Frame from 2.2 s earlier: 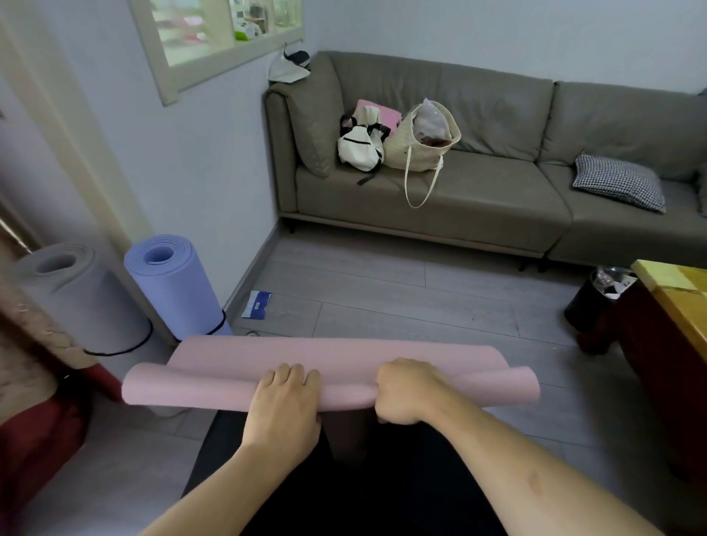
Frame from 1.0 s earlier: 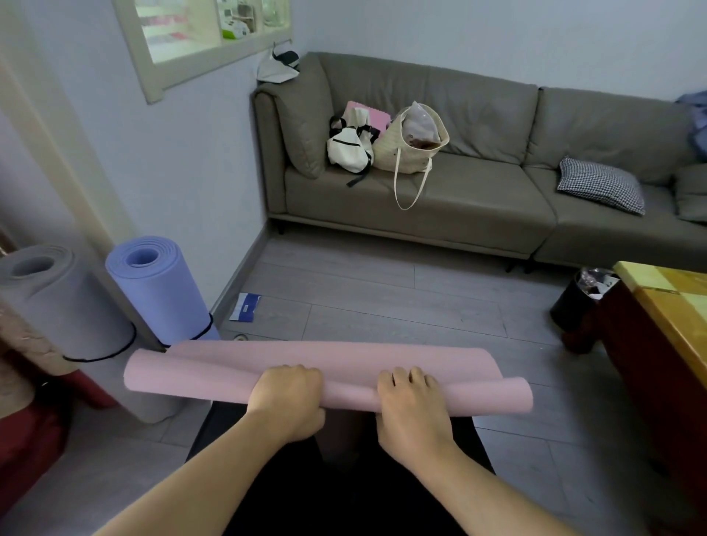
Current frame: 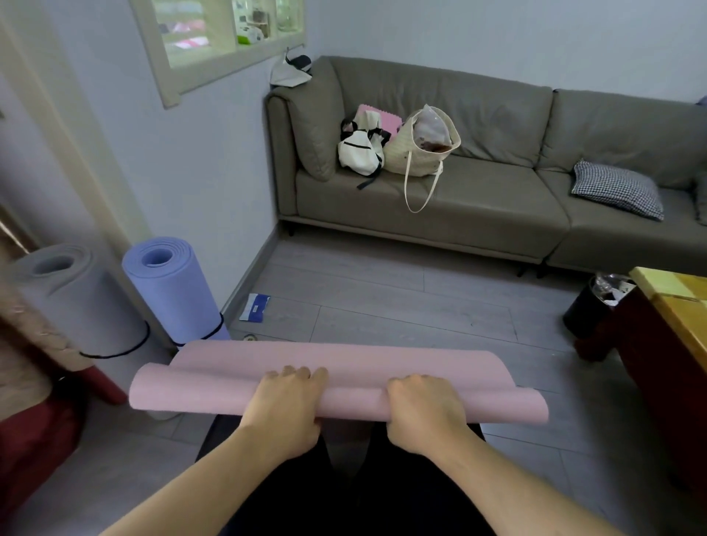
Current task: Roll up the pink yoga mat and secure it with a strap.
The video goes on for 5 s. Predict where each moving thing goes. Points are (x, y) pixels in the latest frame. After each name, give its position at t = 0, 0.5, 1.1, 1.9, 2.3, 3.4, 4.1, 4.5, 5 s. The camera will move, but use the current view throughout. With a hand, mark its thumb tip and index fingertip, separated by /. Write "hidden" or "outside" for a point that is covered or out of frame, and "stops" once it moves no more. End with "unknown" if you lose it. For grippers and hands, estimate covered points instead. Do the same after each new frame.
left hand: (313, 411)/(315, 385) (310, 405)/(311, 391) (312, 405)/(312, 388) (315, 410)/(319, 394) (305, 441)/(316, 403) (314, 418)/(314, 395) stops
right hand: (409, 416)/(400, 407) (402, 429)/(400, 405) (405, 411)/(399, 393) (408, 439)/(397, 409) (400, 409)/(392, 395) (421, 422)/(414, 405) stops

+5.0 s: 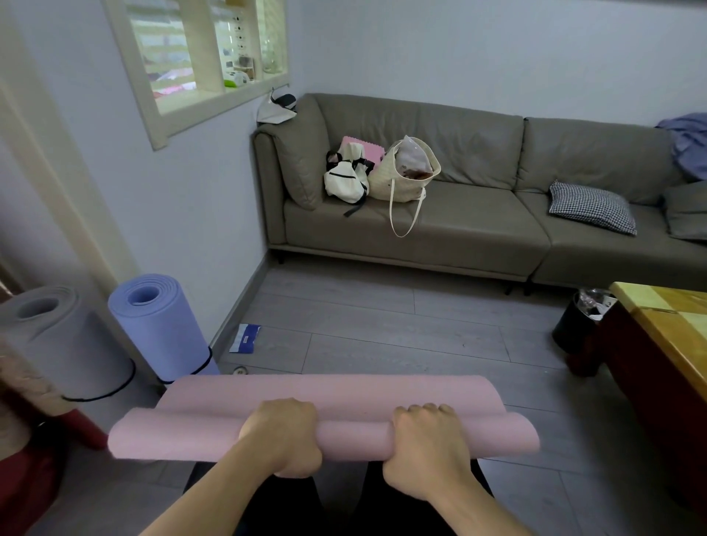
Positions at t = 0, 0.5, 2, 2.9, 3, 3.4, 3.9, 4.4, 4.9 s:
pink yoga mat: (331, 432) (330, 431) (337, 429) (337, 420) (338, 419) (335, 429) (337, 430) (335, 433) (334, 426)
left hand: (306, 452)/(307, 428) (299, 457)/(302, 429) (317, 444)/(316, 425) (312, 438)/(318, 417) (315, 443)/(318, 420) (310, 471)/(313, 433) (313, 468)/(315, 432) (317, 464)/(321, 433) (305, 434)/(315, 409)
right hand: (406, 455)/(401, 436) (408, 456)/(400, 440) (398, 487)/(385, 448) (404, 437)/(404, 409) (413, 440)/(414, 411) (410, 451)/(414, 421) (459, 444)/(443, 425) (395, 456)/(391, 420) (391, 452)/(396, 427)

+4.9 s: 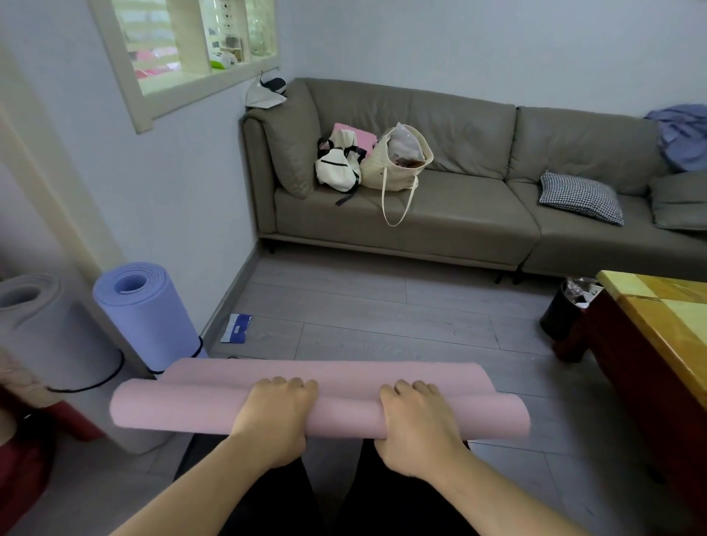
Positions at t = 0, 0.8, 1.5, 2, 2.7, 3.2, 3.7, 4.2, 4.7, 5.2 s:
pink yoga mat: (327, 412) (325, 394) (325, 409) (328, 415) (327, 404) (326, 397) (328, 416) (331, 411) (332, 401) (331, 392)
left hand: (298, 421)/(308, 397) (292, 404)/(302, 382) (307, 428)/(305, 395) (302, 453)/(306, 417) (303, 421)/(312, 391) (288, 442)/(301, 398) (303, 457)/(314, 418) (309, 443)/(312, 401) (300, 445)/(309, 397) (312, 416)/(317, 377)
right hand: (384, 437)/(389, 413) (383, 413)/(383, 384) (379, 427)/(374, 395) (391, 465)/(381, 427) (377, 438)/(370, 404) (375, 417)/(367, 385) (379, 440)/(371, 400) (370, 436)/(363, 400) (372, 423)/(360, 392) (369, 423)/(360, 386)

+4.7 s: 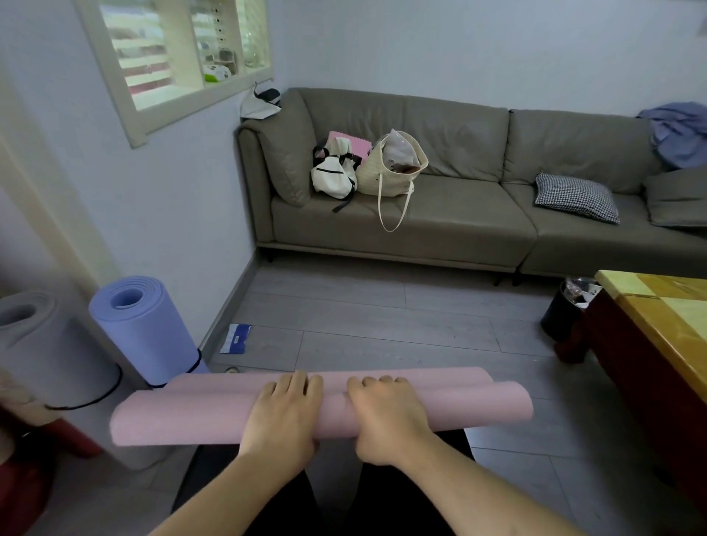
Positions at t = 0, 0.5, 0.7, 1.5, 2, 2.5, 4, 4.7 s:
left hand: (300, 458)/(308, 408) (311, 427)/(316, 387) (300, 427)/(309, 387) (309, 448)/(313, 401) (315, 449)/(316, 401) (315, 438)/(314, 398) (332, 446)/(330, 395) (324, 430)/(326, 387)
right hand: (372, 433)/(359, 401) (370, 432)/(359, 395) (365, 416)/(358, 380) (362, 450)/(359, 416) (371, 459)/(358, 410) (376, 436)/(356, 397) (355, 450)/(351, 398) (356, 436)/(352, 386)

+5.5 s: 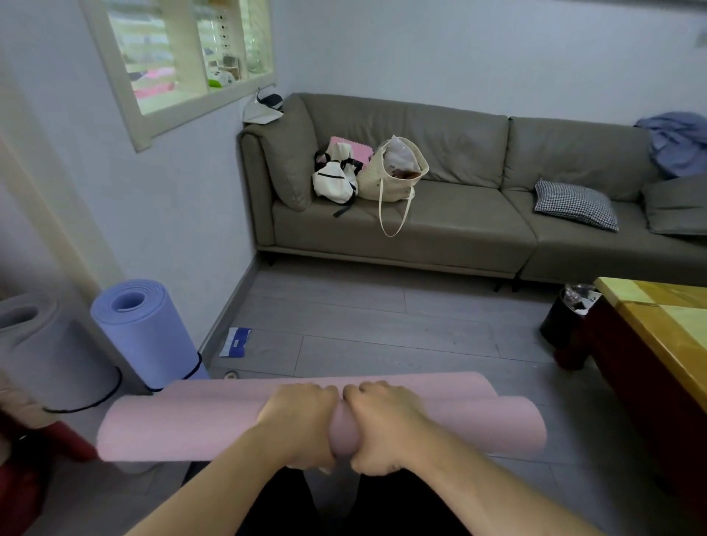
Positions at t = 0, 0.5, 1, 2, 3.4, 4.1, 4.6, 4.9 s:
pink yoga mat: (339, 425) (338, 418) (340, 414) (334, 421) (336, 411) (334, 410) (333, 419) (332, 415)
left hand: (328, 460)/(327, 409) (332, 451)/(329, 393) (339, 445)/(331, 397) (320, 460)/(332, 403) (325, 444)/(323, 392) (321, 444)/(323, 392) (317, 455)/(321, 395) (319, 454)/(318, 400)
right hand: (366, 452)/(354, 409) (353, 453)/(348, 409) (355, 447)/(353, 397) (362, 447)/(353, 407) (351, 452)/(346, 386) (352, 445)/(346, 391) (350, 457)/(348, 405) (351, 457)/(347, 391)

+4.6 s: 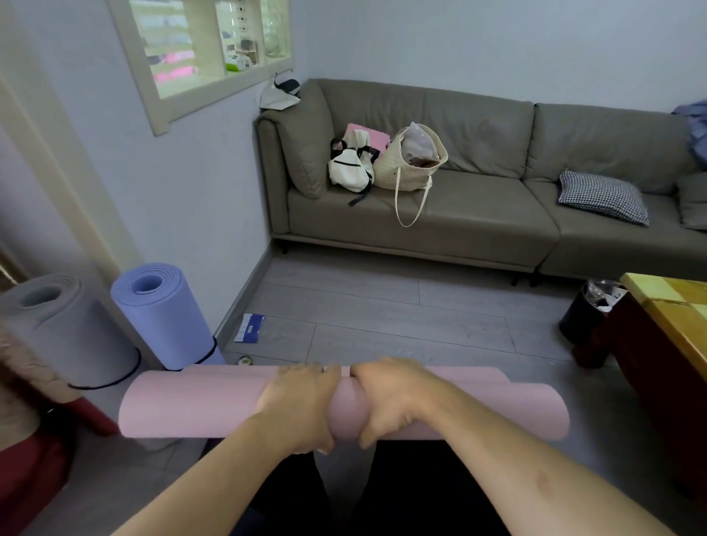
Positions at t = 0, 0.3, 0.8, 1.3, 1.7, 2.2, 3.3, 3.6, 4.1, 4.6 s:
pink yoga mat: (346, 407) (344, 403) (346, 394) (348, 386) (349, 399) (350, 403) stops
left hand: (329, 442)/(334, 383) (331, 441)/(331, 388) (329, 424)/(328, 374) (324, 406)/(327, 361) (331, 436)/(330, 382) (338, 442)/(333, 384) (338, 432)/(332, 370) stops
right hand: (362, 445)/(361, 394) (363, 445)/(360, 380) (373, 423)/(362, 377) (375, 411)/(365, 365) (388, 427)/(374, 382) (361, 446)/(365, 384) (380, 444)/(370, 374) (400, 427)/(377, 379) (386, 432)/(364, 369) (392, 425)/(370, 371)

